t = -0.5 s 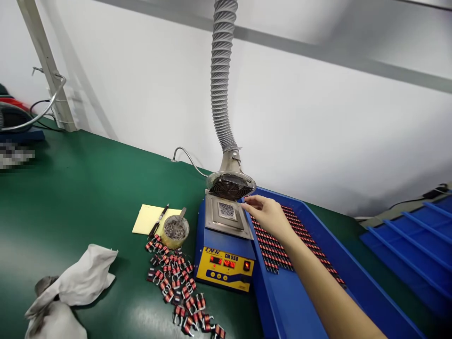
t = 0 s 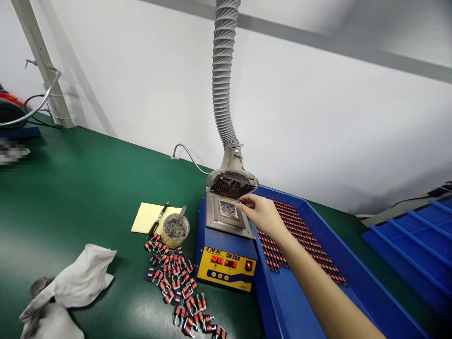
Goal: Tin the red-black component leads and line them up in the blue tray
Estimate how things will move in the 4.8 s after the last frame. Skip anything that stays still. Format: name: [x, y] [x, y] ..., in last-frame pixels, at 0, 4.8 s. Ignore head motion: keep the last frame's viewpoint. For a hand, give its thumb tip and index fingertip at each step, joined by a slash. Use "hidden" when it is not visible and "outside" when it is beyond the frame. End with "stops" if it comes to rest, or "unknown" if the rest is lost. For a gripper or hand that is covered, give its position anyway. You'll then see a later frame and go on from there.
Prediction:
right hand: [238, 204]/[237, 203] [331, 277]/[342, 312]

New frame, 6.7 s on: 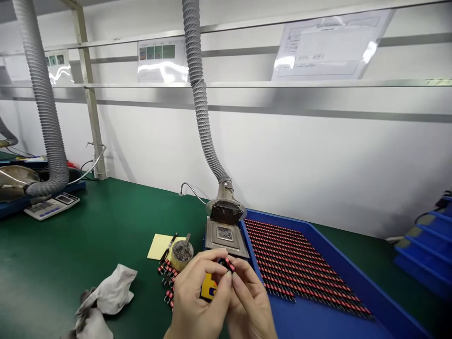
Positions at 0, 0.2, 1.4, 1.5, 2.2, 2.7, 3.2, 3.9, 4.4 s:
bunch of red-black components: [227, 265] [228, 265] [217, 265] [217, 265] [222, 286] [221, 288] [212, 277] [209, 276] [203, 270]
left hand: [221, 271]/[228, 277] [225, 272]/[231, 272] [222, 264]/[220, 238] [226, 268]/[227, 244] [235, 295]/[232, 258] [237, 300]/[236, 267] [230, 270]/[234, 273] [226, 268]/[227, 286] [220, 261]/[221, 278]
right hand: [233, 273]/[233, 262] [234, 270]/[233, 260] [226, 268]/[226, 258] [231, 268]/[230, 258] [255, 266]/[247, 270] [233, 275]/[229, 286] [228, 273]/[227, 281] [230, 273]/[232, 282] [224, 299]/[223, 298]

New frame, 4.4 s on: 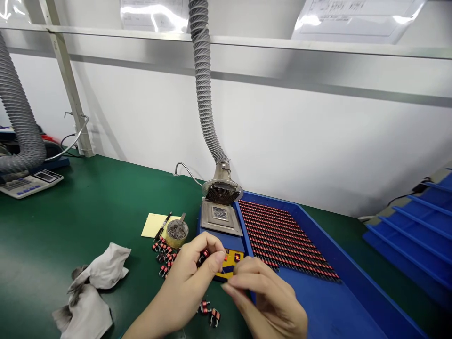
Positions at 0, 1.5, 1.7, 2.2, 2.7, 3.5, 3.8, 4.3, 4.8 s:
bunch of red-black components: [203, 256] [213, 272] [207, 263] [211, 268] [211, 271] [211, 277] stops
thin pale wire strand: hidden [240, 309] [236, 290] [239, 294] [240, 293] [240, 292] [241, 294] [242, 298] [243, 302]
left hand: [224, 247]/[223, 264] [239, 270]/[237, 286] [232, 257]/[233, 275] [232, 262]/[234, 275] [232, 268]/[235, 281] [233, 268]/[237, 280] [233, 273]/[238, 284] stops
right hand: [227, 286]/[228, 289] [235, 257]/[231, 264] [235, 256]/[233, 272] [240, 269]/[238, 260] [252, 260]/[244, 280] [242, 275]/[240, 270] [252, 264]/[250, 295] [248, 266]/[249, 300] [241, 274]/[240, 272]

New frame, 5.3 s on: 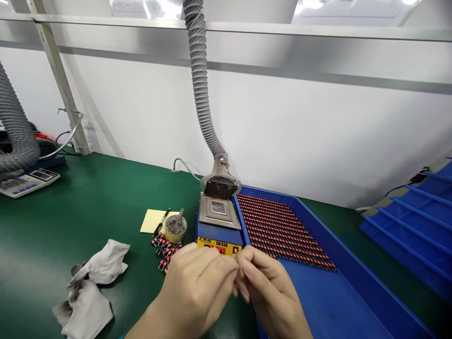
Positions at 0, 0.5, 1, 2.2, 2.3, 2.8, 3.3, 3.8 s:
bunch of red-black components: hidden hidden hidden [210, 272] [209, 272] [218, 254] [205, 253] [200, 256]
left hand: [230, 264]/[236, 277] [229, 264]/[236, 277] [230, 264]/[235, 277] [234, 266]/[236, 282] [232, 264]/[234, 281] [229, 262]/[213, 214] [212, 232]/[212, 236] [196, 227]/[199, 222]
right hand: [246, 259]/[244, 284] [243, 260]/[241, 287] [241, 266]/[235, 273] [248, 265]/[246, 273] [264, 256]/[260, 268] [231, 251]/[225, 241] [211, 253]/[210, 246] [206, 249]/[204, 246]

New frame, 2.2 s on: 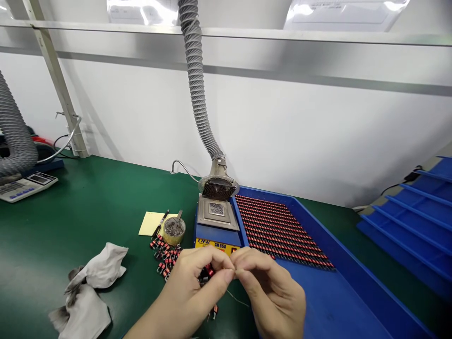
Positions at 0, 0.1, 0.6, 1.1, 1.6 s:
bunch of red-black components: [206, 273] [206, 273] [214, 255] [201, 254] [197, 257]
left hand: [229, 267]/[232, 282] [228, 265]/[230, 281] [224, 262]/[210, 215] [208, 233]/[208, 237] [192, 228]/[195, 223]
right hand: [243, 265]/[241, 273] [259, 256]/[255, 267] [226, 251]/[221, 242] [208, 254]/[207, 247] [203, 251]/[201, 247]

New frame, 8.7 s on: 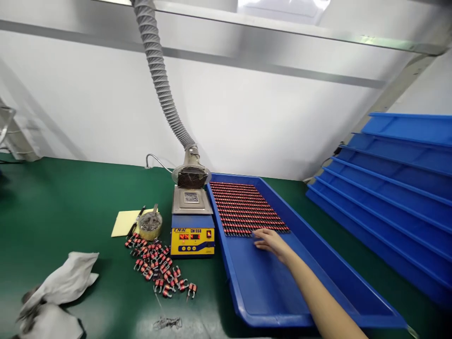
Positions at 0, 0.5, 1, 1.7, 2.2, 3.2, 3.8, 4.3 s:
bunch of red-black components: hidden hidden hidden [176, 241] [159, 244] [173, 253] [174, 256] [169, 253]

